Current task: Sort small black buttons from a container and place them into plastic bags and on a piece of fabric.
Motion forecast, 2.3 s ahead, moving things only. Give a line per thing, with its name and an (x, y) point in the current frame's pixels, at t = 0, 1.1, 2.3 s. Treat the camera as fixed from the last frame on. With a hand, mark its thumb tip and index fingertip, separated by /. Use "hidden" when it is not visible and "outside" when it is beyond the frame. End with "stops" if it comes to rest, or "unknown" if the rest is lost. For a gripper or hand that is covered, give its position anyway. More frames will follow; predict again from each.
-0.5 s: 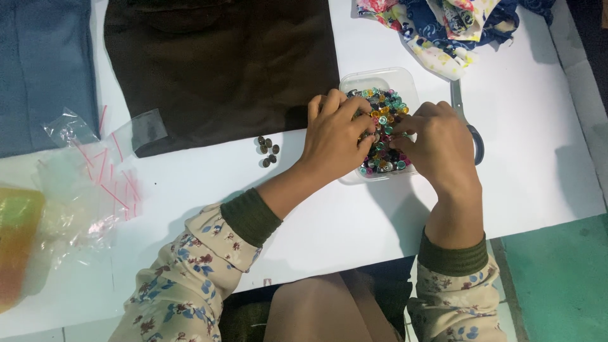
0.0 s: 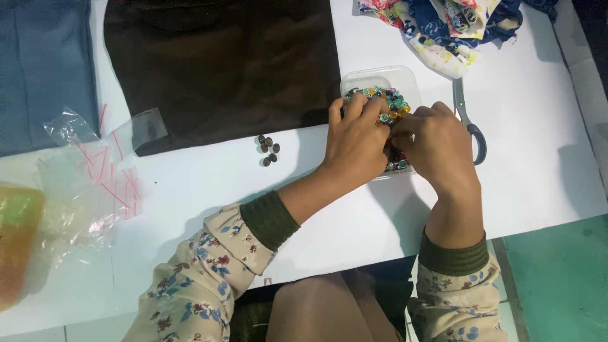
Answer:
small black button: hidden (376, 107) (266, 166)
left hand: (380, 145)/(381, 141) (368, 110)/(365, 116) (258, 172)/(255, 172)
right hand: (401, 140)/(397, 135) (382, 104)/(386, 106) (274, 166)/(273, 164)

